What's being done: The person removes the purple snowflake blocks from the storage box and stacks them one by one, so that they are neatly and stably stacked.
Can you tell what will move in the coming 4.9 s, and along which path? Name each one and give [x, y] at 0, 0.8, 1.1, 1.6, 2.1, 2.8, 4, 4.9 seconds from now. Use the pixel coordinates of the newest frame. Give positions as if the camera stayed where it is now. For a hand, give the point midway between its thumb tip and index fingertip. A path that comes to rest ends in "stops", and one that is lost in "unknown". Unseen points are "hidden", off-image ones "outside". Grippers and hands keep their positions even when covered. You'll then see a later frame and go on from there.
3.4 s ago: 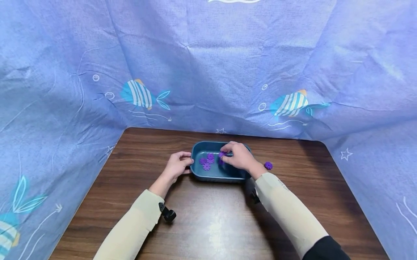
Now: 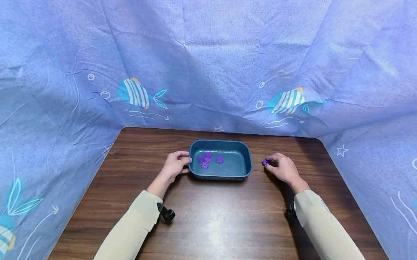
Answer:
purple snowflake block: [220, 160] [220, 160] [220, 160] [220, 160] [220, 160] [219, 159] [221, 159] [245, 149]
right hand: [268, 163] [258, 152] [243, 150] [224, 156] [219, 159] [218, 161] [221, 160] [244, 150]

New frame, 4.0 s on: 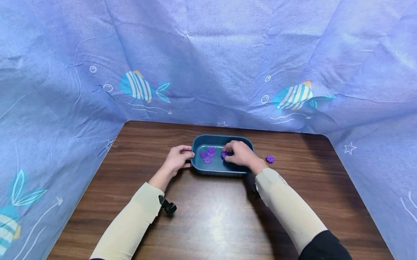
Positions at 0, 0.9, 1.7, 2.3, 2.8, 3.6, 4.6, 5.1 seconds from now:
purple snowflake block: [224, 155] [248, 145] [267, 153] [270, 158] [270, 158] hidden [270, 158] [270, 158]
right hand: [224, 155] [248, 145] [268, 154] [272, 158] [272, 159] [267, 152] [217, 152] [208, 160]

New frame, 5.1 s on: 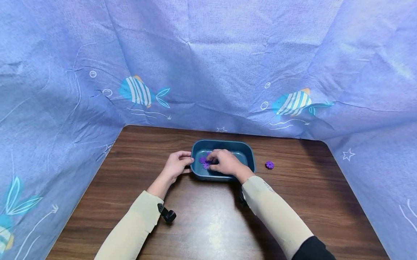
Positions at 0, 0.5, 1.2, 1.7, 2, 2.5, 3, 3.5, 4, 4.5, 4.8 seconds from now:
purple snowflake block: [207, 165] [207, 165] [206, 167] [208, 165] [209, 164] [219, 157] [231, 153] [242, 152] [255, 154] [266, 159] [269, 162]
right hand: [207, 165] [205, 167] [205, 168] [207, 167] [208, 164] [217, 158] [230, 154] [242, 153] [255, 155] [267, 160] [272, 163]

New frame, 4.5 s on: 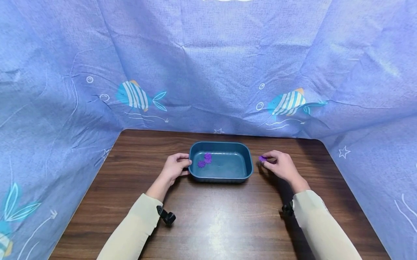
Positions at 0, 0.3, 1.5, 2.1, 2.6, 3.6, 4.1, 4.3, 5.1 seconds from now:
right hand: [264, 160] [269, 162] [270, 166] [269, 166] [264, 159] [223, 152] [211, 155] [209, 157] [207, 160]

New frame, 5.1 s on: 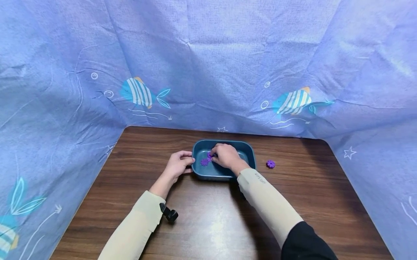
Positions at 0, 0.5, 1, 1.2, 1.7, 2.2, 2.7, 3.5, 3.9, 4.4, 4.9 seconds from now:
purple snowflake block: [211, 155] [211, 155] [212, 155] [212, 156] [212, 156] [212, 156] [213, 156] [224, 151] [232, 151] [246, 150] [258, 153]
right hand: [210, 158] [211, 159] [210, 158] [210, 159] [210, 158] [210, 159] [210, 159] [221, 153] [230, 153] [244, 152] [257, 154]

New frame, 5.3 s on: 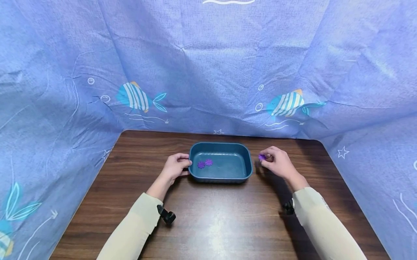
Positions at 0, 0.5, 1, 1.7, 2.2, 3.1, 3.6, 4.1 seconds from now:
purple snowflake block: [263, 157] [267, 162] stops
right hand: [262, 159] [270, 163] [268, 164] [268, 165] [265, 161] [224, 154] [210, 160] [207, 162]

